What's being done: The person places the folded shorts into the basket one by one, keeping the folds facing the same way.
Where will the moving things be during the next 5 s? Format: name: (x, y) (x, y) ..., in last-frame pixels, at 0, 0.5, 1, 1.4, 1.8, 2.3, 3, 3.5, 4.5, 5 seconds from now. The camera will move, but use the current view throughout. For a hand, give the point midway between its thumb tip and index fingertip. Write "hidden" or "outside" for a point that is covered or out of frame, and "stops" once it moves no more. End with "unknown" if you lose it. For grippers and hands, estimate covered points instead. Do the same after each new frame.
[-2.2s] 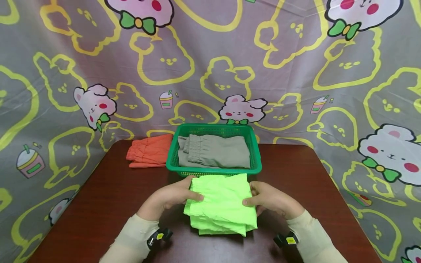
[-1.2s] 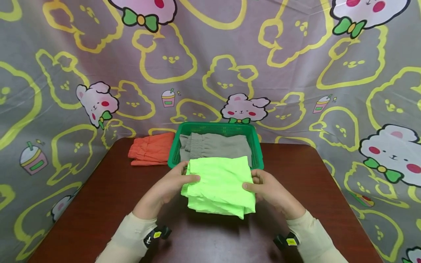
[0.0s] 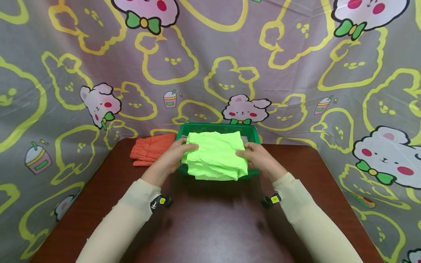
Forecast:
neon green folded shorts: (216, 155) (215, 147) (215, 144) (216, 143) (217, 143) (218, 145) (218, 148) stops
left hand: (195, 143) (194, 135) (197, 131) (197, 130) (198, 131) (200, 132) (199, 135) stops
right hand: (237, 150) (236, 141) (237, 138) (235, 140) (238, 142) (235, 141) (235, 147) (237, 150) (240, 150) (241, 142)

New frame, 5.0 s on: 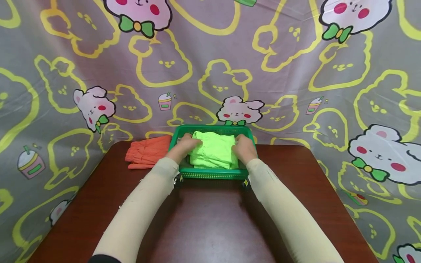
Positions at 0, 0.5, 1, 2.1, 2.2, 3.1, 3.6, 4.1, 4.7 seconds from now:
left hand: (196, 139) (194, 138) (192, 142) (152, 151) (150, 153) (143, 156) (144, 154) (145, 156) (148, 160)
right hand: (236, 143) (231, 145) (226, 149) (209, 156) (208, 156) (173, 166) (161, 180) (162, 184) (164, 188)

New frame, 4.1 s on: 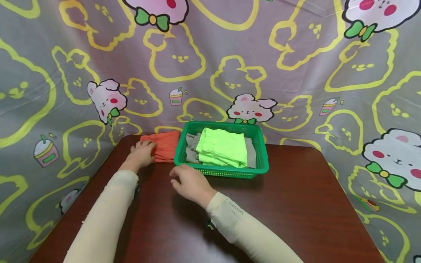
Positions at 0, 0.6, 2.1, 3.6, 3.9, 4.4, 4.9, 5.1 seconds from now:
orange folded shorts: (160, 146) (160, 148) (157, 162) (157, 172) (156, 174) (157, 177) stops
left hand: (154, 151) (156, 155) (150, 170) (149, 180) (148, 183) (150, 186) (151, 190) (151, 191)
right hand: (171, 179) (173, 183) (174, 192) (163, 186) (163, 189) (164, 191) (164, 193) (165, 194)

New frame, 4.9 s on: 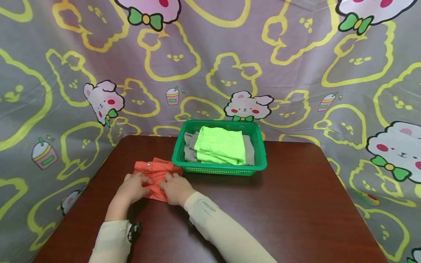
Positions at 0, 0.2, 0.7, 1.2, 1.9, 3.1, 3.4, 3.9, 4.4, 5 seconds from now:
orange folded shorts: (155, 178) (155, 179) (156, 182) (157, 184) (160, 188) (168, 192) (170, 193) (175, 194) (184, 195) (191, 197)
left hand: (150, 190) (151, 191) (152, 194) (153, 195) (154, 199) (164, 203) (166, 203) (171, 204) (179, 204) (187, 205)
right hand: (163, 193) (164, 193) (166, 196) (167, 198) (170, 203) (180, 210) (183, 211) (189, 212) (197, 213) (205, 212)

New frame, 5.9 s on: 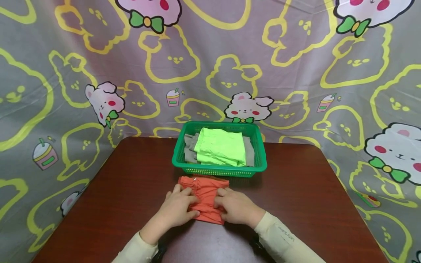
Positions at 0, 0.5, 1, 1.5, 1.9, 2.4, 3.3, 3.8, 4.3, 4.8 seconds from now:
orange folded shorts: (203, 199) (209, 198) (217, 199) stops
left hand: (199, 209) (206, 208) (213, 209) (213, 208) (209, 203) (202, 194) (196, 186) (198, 184) (197, 185) (203, 195)
right hand: (220, 213) (227, 212) (234, 212) (235, 211) (235, 211) (234, 211) (239, 199) stops

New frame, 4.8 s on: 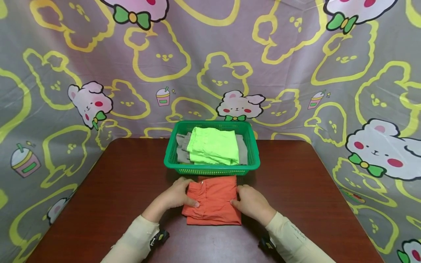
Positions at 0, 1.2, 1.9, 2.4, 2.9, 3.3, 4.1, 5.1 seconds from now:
orange folded shorts: (212, 200) (214, 203) (216, 203) (215, 202) (217, 201) (215, 202) (217, 198) (216, 186)
left hand: (197, 195) (203, 192) (203, 189) (204, 190) (200, 191) (198, 189) (197, 182) (192, 171)
right hand: (234, 201) (234, 200) (236, 196) (231, 196) (233, 194) (233, 197) (237, 193) (237, 181)

